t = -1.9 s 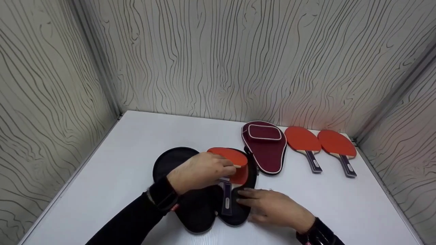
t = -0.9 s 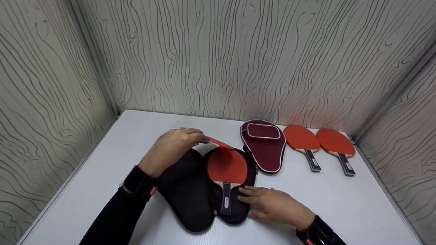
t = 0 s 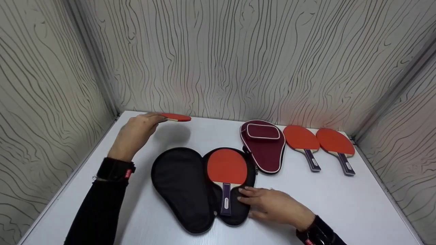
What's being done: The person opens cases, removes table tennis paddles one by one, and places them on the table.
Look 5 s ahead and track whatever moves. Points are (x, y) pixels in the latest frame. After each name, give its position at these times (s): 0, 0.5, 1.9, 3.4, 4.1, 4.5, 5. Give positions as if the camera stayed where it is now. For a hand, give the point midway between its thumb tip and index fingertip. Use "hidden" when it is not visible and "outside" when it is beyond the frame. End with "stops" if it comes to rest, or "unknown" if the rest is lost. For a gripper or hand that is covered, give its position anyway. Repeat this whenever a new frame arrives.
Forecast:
red table tennis paddle: (172, 118) (153, 111) (137, 119) hidden (135, 123) stops
left hand: (169, 128) (150, 122) (138, 141) unknown

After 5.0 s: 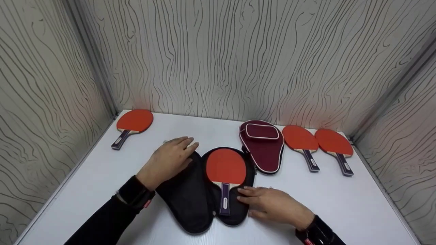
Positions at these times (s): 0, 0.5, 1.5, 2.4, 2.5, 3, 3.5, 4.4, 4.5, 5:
red table tennis paddle: (225, 171) (225, 171) (226, 171) (226, 168) (226, 167) (225, 161) (228, 154) (208, 131) (205, 128) (189, 121)
left hand: (200, 157) (216, 179) (233, 214) (231, 206) (232, 204) (229, 187) (224, 166) (203, 142) (201, 140) (186, 133)

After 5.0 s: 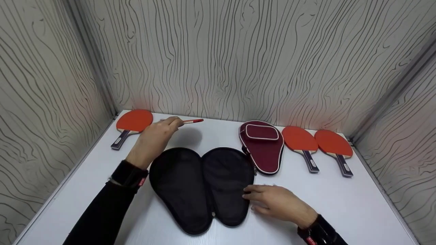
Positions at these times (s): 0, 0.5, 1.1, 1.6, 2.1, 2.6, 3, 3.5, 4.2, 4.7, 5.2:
red table tennis paddle: (189, 122) (175, 120) (168, 123) (166, 123) (167, 125) stops
left hand: (185, 133) (173, 131) (168, 134) (171, 143) (172, 151) (167, 155) (169, 150) (173, 154) (168, 158) (178, 150) (191, 145)

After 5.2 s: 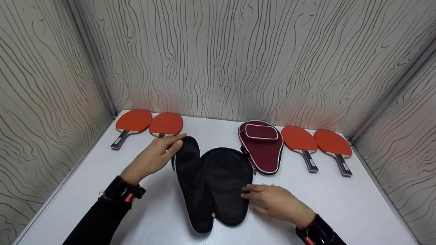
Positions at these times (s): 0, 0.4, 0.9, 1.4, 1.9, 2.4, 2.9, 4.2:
black paddle case: (206, 185) (211, 184) (215, 184) (214, 189) (212, 191) (209, 194) (207, 187) (206, 154)
left hand: (191, 145) (197, 148) (208, 158) (215, 164) (218, 168) (222, 179) (225, 226) (215, 187)
right hand: (251, 207) (251, 207) (250, 208) (244, 213) (247, 210) (251, 207) (254, 204) (256, 201)

